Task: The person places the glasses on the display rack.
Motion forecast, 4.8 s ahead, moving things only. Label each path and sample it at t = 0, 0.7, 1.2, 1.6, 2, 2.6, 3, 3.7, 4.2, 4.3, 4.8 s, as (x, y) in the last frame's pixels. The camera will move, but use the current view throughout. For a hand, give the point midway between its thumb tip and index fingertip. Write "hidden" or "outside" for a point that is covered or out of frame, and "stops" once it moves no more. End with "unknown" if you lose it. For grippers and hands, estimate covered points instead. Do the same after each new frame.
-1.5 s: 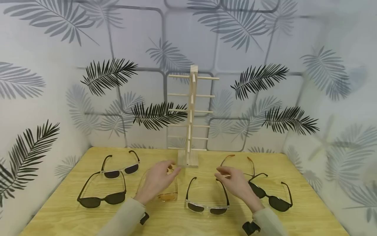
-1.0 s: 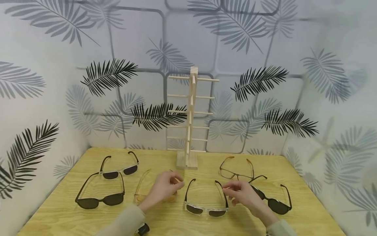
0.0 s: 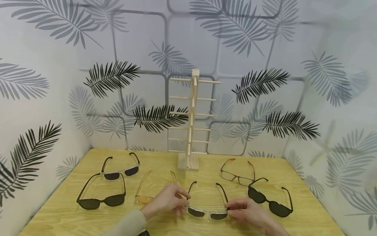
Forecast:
clear-framed sunglasses with dark lenses: (207, 212) (208, 210) (206, 205) (203, 204) (199, 198) (190, 184) (185, 175) (188, 167) stops
left hand: (191, 194) (191, 191) (189, 186) (186, 185) (182, 179) (175, 168) (172, 160) (174, 153) stops
right hand: (224, 202) (224, 197) (223, 191) (221, 190) (217, 185) (208, 173) (203, 166) (206, 159) (206, 156) stops

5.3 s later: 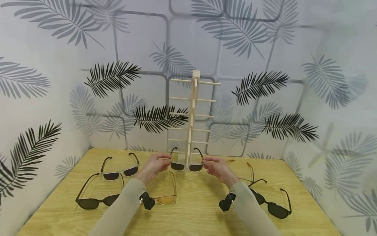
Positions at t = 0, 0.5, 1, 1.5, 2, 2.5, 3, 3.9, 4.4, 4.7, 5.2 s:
yellow-tinted glasses: (156, 199) (156, 199) (156, 199) (156, 199) (156, 199) (156, 199) (156, 199) (156, 198) (156, 196) (154, 195) (149, 193)
left hand: (174, 155) (172, 155) (170, 155) (166, 165) (156, 174) (146, 181) (143, 181) (144, 182) (144, 179) (141, 178) (136, 178)
right hand: (203, 157) (205, 157) (205, 159) (199, 166) (189, 175) (181, 183) (179, 184) (177, 184) (177, 184) (177, 183) (173, 183)

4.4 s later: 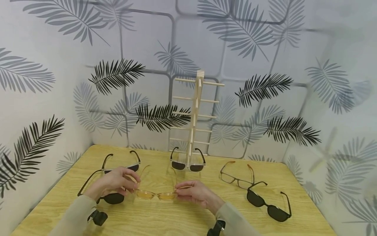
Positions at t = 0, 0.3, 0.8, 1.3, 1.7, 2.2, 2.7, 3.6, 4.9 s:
yellow-tinted glasses: (156, 195) (154, 193) (150, 192) (153, 186) (158, 184) (169, 178) (178, 173) (187, 164) (189, 152)
left hand: (145, 177) (142, 176) (137, 176) (138, 172) (144, 169) (155, 164) (163, 159) (171, 151) (174, 141)
right hand: (178, 183) (177, 183) (174, 182) (176, 176) (182, 173) (192, 168) (199, 164) (208, 155) (208, 144)

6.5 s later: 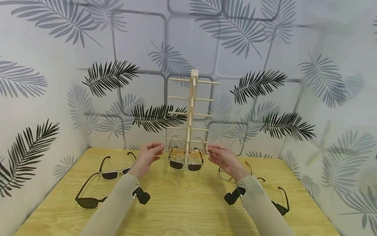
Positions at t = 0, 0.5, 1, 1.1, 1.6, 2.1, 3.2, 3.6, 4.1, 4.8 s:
left hand: (167, 142) (162, 150) (151, 160) (147, 161) (130, 164) (116, 167) (93, 182) (92, 183) (89, 187) (89, 184)
right hand: (208, 145) (201, 152) (184, 167) (182, 169) (171, 176) (159, 181) (136, 184) (130, 185) (126, 187) (128, 187)

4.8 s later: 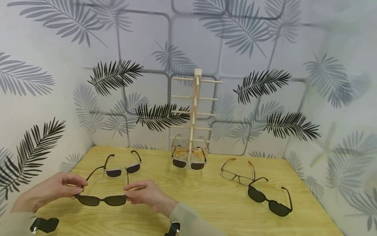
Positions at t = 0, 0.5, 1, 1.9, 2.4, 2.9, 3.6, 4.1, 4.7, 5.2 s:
black sunglasses: (102, 200) (117, 194) (132, 185) (149, 172) (161, 164) (170, 160) (184, 151) (188, 145) (191, 143) (191, 140)
left hand: (94, 182) (108, 176) (121, 169) (137, 156) (147, 149) (155, 144) (167, 137) (172, 133) (174, 132) (175, 130)
right hand: (131, 184) (144, 179) (155, 171) (173, 157) (183, 152) (193, 148) (205, 140) (208, 135) stops

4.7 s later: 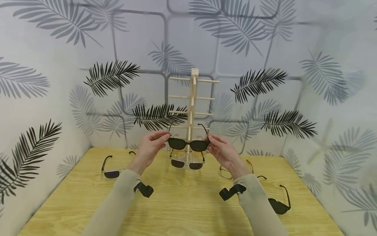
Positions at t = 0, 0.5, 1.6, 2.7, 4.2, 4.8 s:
left hand: (172, 132) (172, 130) (173, 128) (170, 129) (145, 157) (127, 157)
right hand: (208, 135) (207, 132) (207, 129) (210, 132) (166, 167) (152, 164)

